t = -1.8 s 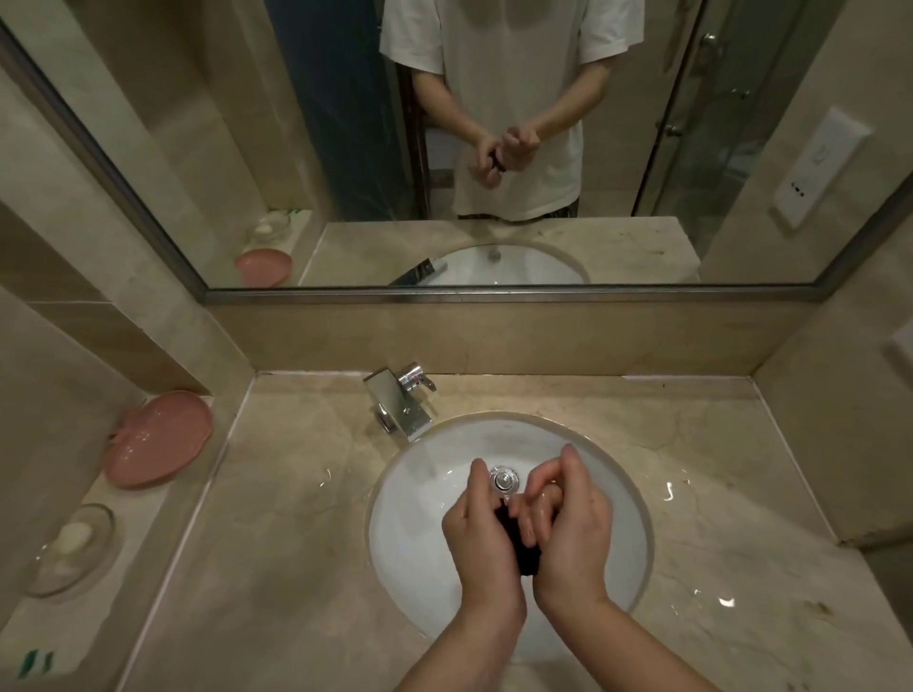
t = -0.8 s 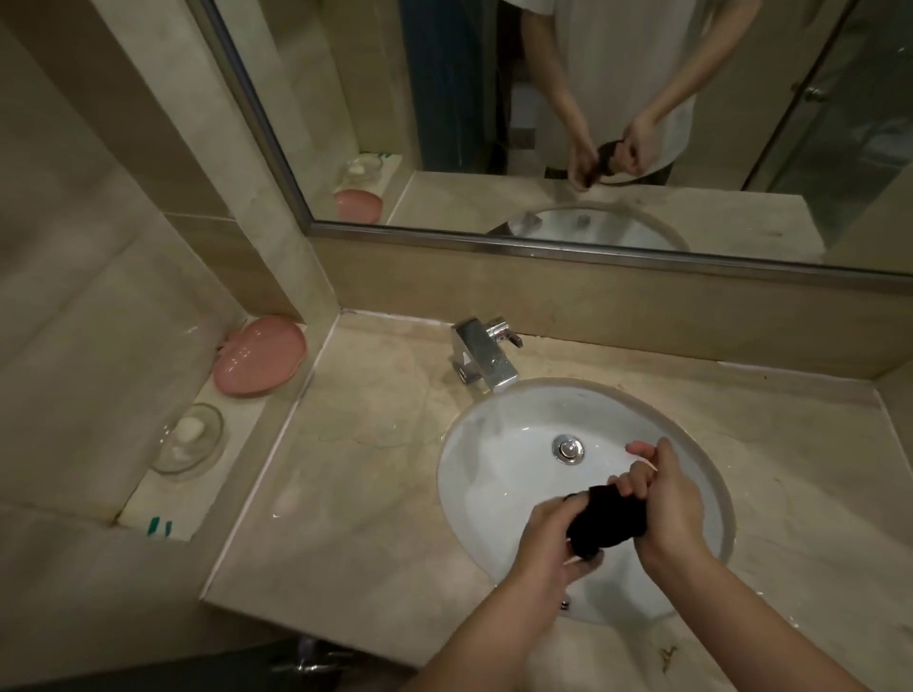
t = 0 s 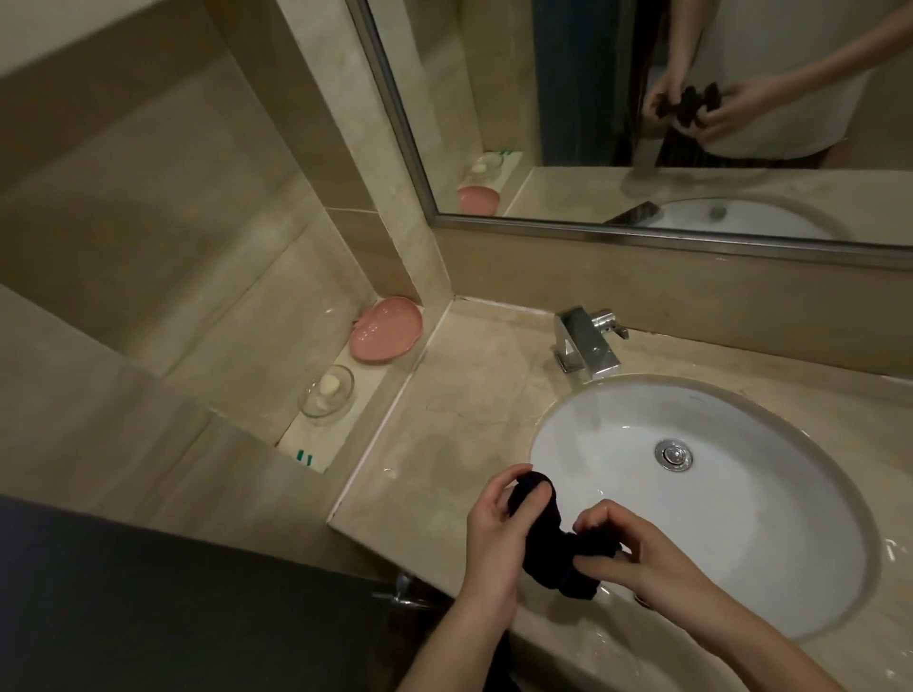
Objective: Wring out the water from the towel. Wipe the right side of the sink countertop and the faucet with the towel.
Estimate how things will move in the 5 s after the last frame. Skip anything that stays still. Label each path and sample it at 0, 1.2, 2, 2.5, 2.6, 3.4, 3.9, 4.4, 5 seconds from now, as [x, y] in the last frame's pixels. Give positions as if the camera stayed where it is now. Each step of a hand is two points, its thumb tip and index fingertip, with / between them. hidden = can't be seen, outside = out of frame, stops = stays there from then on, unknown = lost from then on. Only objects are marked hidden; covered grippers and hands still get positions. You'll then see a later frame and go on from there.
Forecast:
dark navy towel: [559, 542] [426, 514] [446, 474] [497, 411] [491, 426] [445, 448] [448, 369] [523, 350] [443, 442]
left hand: [549, 488]/[538, 468] [421, 485]/[427, 478] [399, 452]/[403, 435] [400, 458]/[404, 438] [398, 459]/[404, 437] [402, 432]/[401, 418] stops
right hand: [575, 563]/[589, 553] [451, 525]/[448, 512] [413, 481]/[423, 446] [481, 404]/[498, 380] [473, 423]/[491, 398] [417, 453]/[434, 421] [422, 361]/[435, 339] [508, 341]/[523, 322] [425, 448]/[431, 418]

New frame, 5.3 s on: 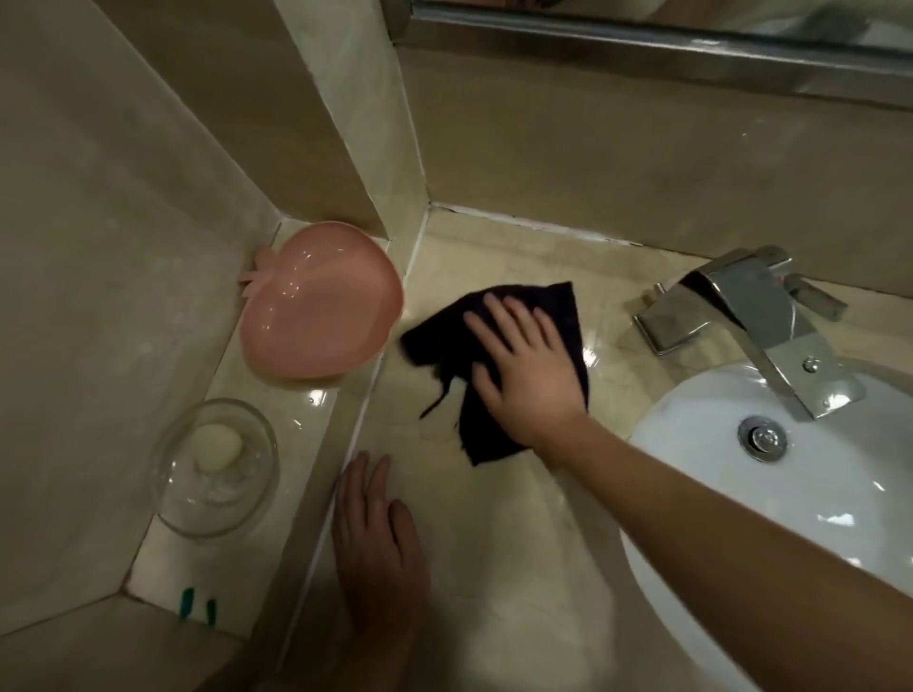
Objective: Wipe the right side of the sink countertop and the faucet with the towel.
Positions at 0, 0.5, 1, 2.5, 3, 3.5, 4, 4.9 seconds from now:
dark navy towel: [502, 364] [542, 341] [529, 573] [528, 658] outside outside outside outside
left hand: [391, 501]/[384, 462] [393, 502]/[386, 460] [396, 506]/[384, 463] outside/[448, 661] outside/[558, 629] outside/[695, 691] outside outside
right hand: [482, 366]/[478, 318] [505, 345]/[522, 302] [495, 573]/[495, 506] [472, 679]/[494, 606] outside/[578, 638] outside outside outside

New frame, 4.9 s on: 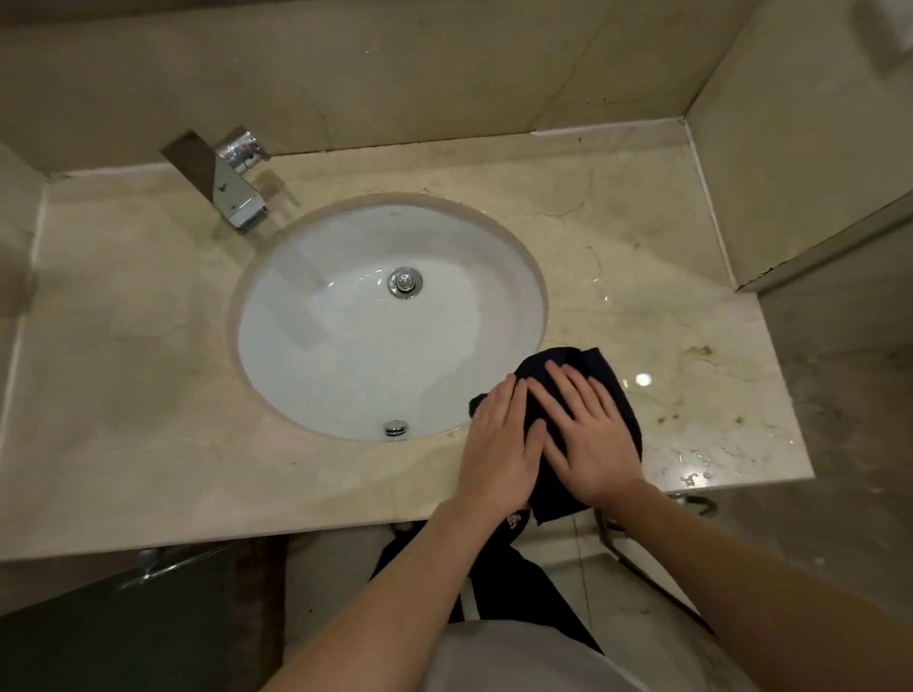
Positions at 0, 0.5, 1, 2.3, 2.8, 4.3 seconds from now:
dark navy towel: [564, 421] [540, 428] [608, 389] [685, 347] [668, 401] [621, 238]
left hand: [534, 415]/[518, 372] [488, 431]/[483, 394] [502, 416]/[493, 404] [509, 424]/[480, 394] [535, 368]/[531, 356] [524, 325]/[544, 349]
right hand: [543, 425]/[538, 379] [507, 436]/[508, 388] [590, 394]/[590, 349] [668, 346]/[668, 305] [629, 414]/[635, 369] [596, 230]/[596, 195]

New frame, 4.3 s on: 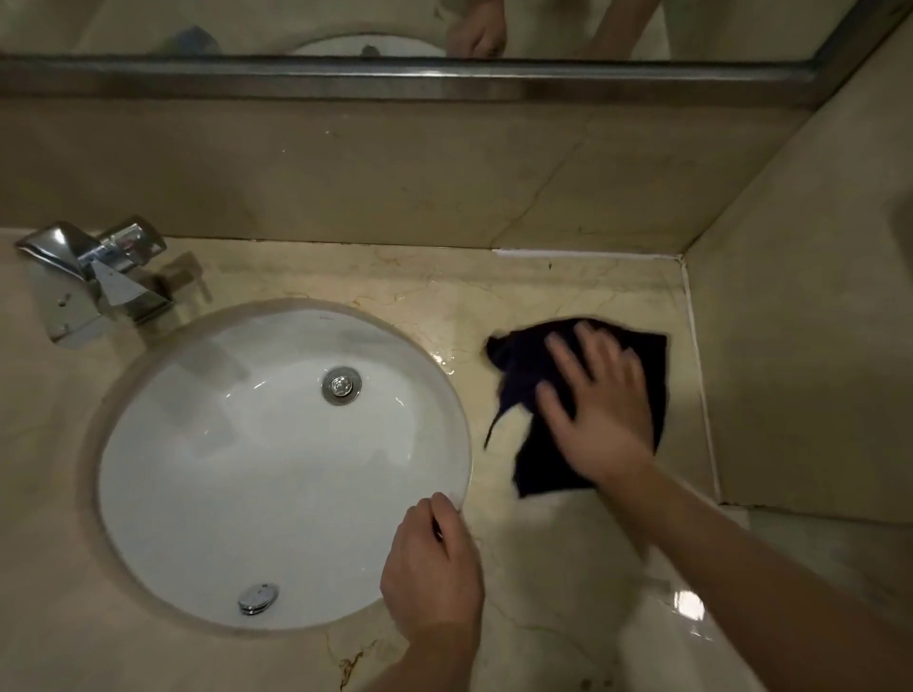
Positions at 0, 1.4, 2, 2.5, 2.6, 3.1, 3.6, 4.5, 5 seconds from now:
dark navy towel: [579, 399] [577, 336] [475, 301] [381, 289] [324, 281] [251, 278] [378, 286] [19, 444] [6, 385]
left hand: [429, 505]/[453, 537] [436, 505]/[455, 529] [142, 462]/[124, 429] [99, 446]/[72, 415] [96, 445]/[70, 412] [90, 442]/[70, 412] [90, 449]/[72, 415] outside outside
right hand: [549, 386]/[558, 339] [541, 324]/[565, 290] [435, 290]/[456, 257] [341, 284]/[360, 255] [284, 284]/[297, 255] [235, 287]/[243, 264] [350, 284]/[380, 260] outside/[5, 398] outside/[5, 371]

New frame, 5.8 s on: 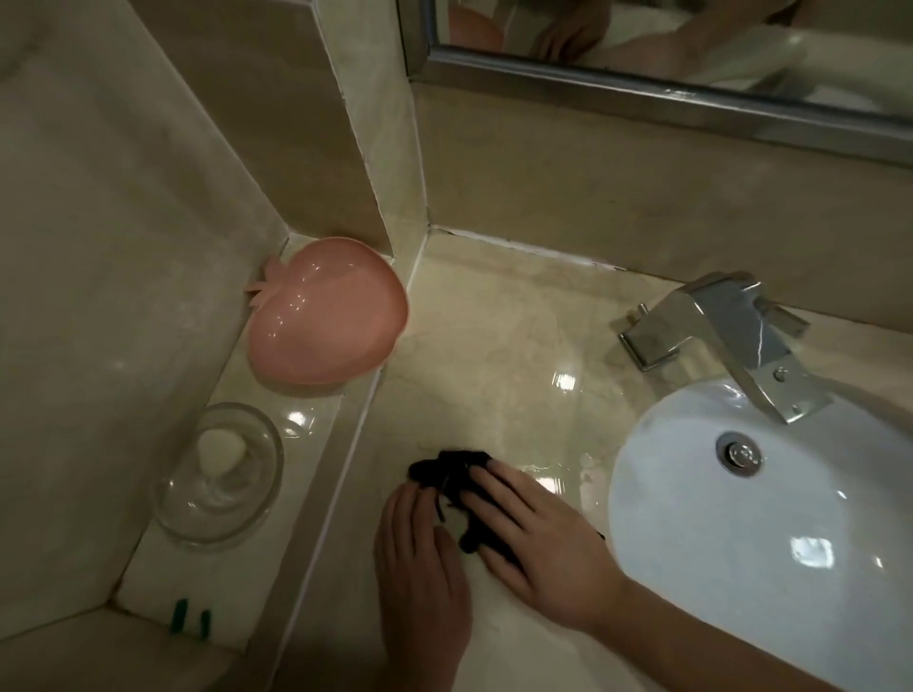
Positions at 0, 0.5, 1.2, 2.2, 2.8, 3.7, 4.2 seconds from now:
dark navy towel: [474, 499] [529, 327] [506, 330] [403, 520] [606, 570] [518, 650] [576, 672]
left hand: [433, 528]/[429, 488] [436, 530]/[436, 491] [443, 529]/[422, 481] [417, 501]/[394, 442] [640, 575]/[631, 512] outside/[535, 599] outside/[511, 629]
right hand: [480, 540]/[468, 490] [522, 350]/[534, 319] [495, 347]/[510, 315] [663, 629]/[650, 634] [669, 635]/[644, 640] [694, 676]/[692, 612] outside/[528, 629]

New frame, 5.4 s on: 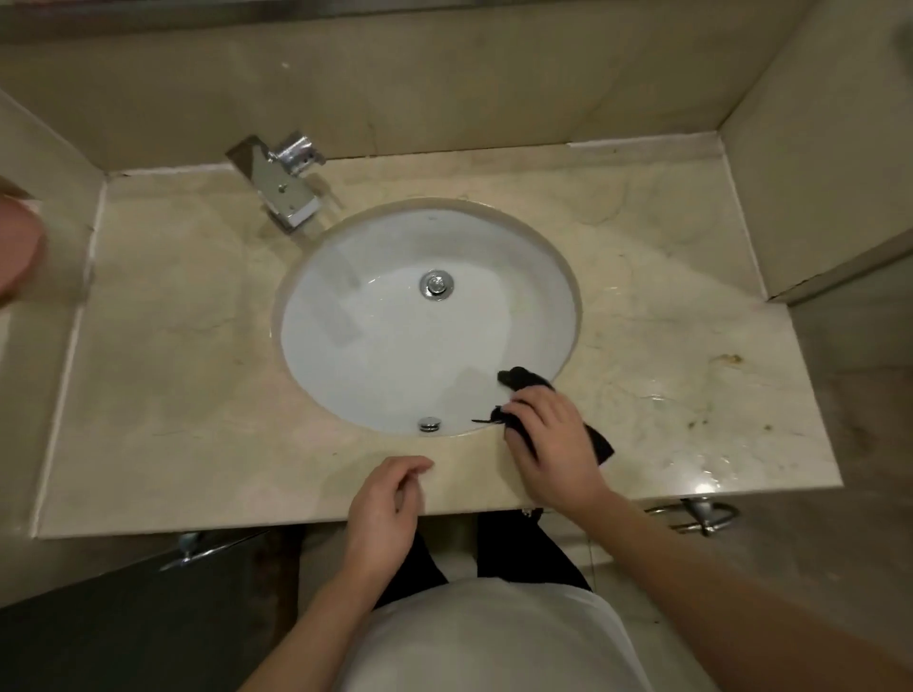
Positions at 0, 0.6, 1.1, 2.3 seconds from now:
dark navy towel: [549, 417] [613, 403] [660, 345] [660, 305]
left hand: [409, 480]/[431, 465] [522, 425]/[546, 413] [550, 397]/[556, 369] [556, 397]/[556, 372]
right hand: [511, 428]/[508, 408] [584, 411]/[606, 373] [650, 337]/[660, 309] [647, 303]/[665, 271]

